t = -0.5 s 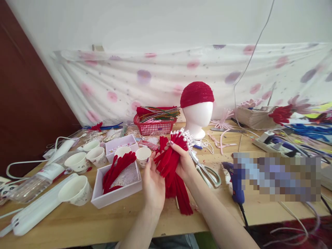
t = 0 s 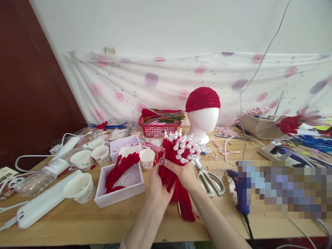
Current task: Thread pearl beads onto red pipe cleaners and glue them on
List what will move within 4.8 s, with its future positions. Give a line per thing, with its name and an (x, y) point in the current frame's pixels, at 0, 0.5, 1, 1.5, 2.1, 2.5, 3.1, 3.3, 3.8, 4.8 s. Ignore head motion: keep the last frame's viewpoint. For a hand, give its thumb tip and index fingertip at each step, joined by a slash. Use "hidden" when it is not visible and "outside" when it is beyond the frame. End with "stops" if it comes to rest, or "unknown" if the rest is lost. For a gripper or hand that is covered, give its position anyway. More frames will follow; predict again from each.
bundle of pearl-tipped red pipe cleaners: (175, 159) (171, 164) (172, 158) (173, 156) (175, 158) (177, 157) (177, 161) (176, 161) (176, 165) (182, 156)
left hand: (166, 159)/(168, 161) (187, 174)/(157, 138) (183, 165)/(162, 135) (191, 130)/(193, 138) (203, 131)/(198, 144) (207, 128)/(201, 142) (213, 141)/(205, 148) (211, 143)/(206, 154) (189, 148)/(197, 147) (193, 164)/(189, 168)
right hand: (161, 158)/(165, 155) (168, 150)/(165, 145) (162, 155)/(161, 151) (160, 154)/(159, 150) (167, 148)/(163, 144) (170, 147)/(165, 143) (169, 149)/(164, 148) (169, 148)/(163, 145) (172, 146)/(165, 145) (179, 141)/(174, 139)

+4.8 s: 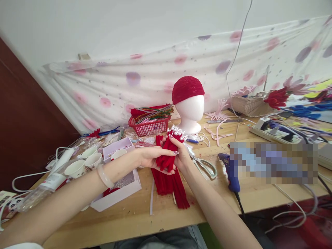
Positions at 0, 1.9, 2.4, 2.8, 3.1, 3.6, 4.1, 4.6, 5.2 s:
bundle of pearl-tipped red pipe cleaners: (170, 149) (160, 147) (147, 145) (152, 157) (135, 145) (129, 141) (123, 138) (122, 138) (115, 134)
left hand: (179, 155)/(176, 159) (141, 151)/(156, 154) (163, 148)/(159, 142) (156, 146)/(157, 145) (135, 133)/(138, 131) unknown

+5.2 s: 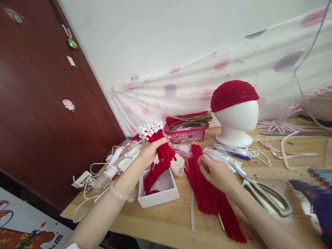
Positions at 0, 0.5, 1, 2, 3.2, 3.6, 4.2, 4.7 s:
bundle of pearl-tipped red pipe cleaners: (158, 140) (155, 139) (157, 137) (157, 149) stops
folded red pipe cleaner: hidden hidden hidden hidden (194, 168) (196, 169) (186, 171) (183, 170)
small bunch of straight red pipe cleaners: hidden hidden hidden hidden (209, 162) (209, 161) (214, 158) (214, 163)
left hand: (165, 133)/(167, 133) (163, 132)/(163, 131) (164, 131)/(164, 131) (163, 139)/(162, 137) (205, 172)/(204, 167) (208, 183)/(204, 176) (194, 190)/(193, 182) (191, 193)/(188, 188)
right hand: (198, 166)/(199, 165) (197, 167)/(199, 166) (202, 164)/(202, 165) (191, 177)/(195, 177) (202, 164)/(203, 161) (203, 165)/(205, 163) (199, 160)/(200, 157) (207, 163)/(208, 161)

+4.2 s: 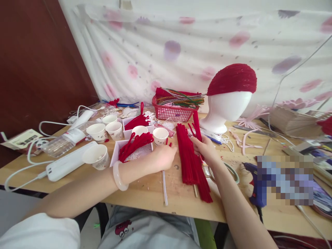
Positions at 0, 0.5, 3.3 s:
folded red pipe cleaner: (169, 147) (166, 145) (192, 163)
left hand: (173, 164)/(173, 156) (170, 166)/(167, 161) (144, 138)/(142, 138)
right hand: (184, 138)/(184, 135) (188, 142)/(189, 140) (193, 158)/(184, 163)

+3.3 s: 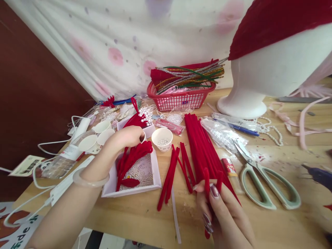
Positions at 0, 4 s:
folded red pipe cleaner: (210, 194) (172, 189)
left hand: (144, 143)/(141, 144) (146, 173)/(150, 178)
right hand: (211, 187)/(197, 188) (159, 187)/(160, 206)

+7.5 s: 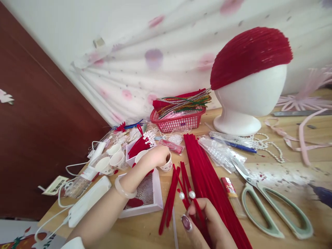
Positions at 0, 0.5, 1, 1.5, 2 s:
large white pearl bead: hidden hidden (154, 191) (160, 187) (164, 191)
small white pearl bead: hidden (165, 151) (140, 186) (137, 188) (143, 190)
left hand: (173, 155)/(166, 166) (167, 153)/(169, 153) (140, 183)/(147, 187) (137, 184)/(145, 187) (141, 184)/(153, 188)

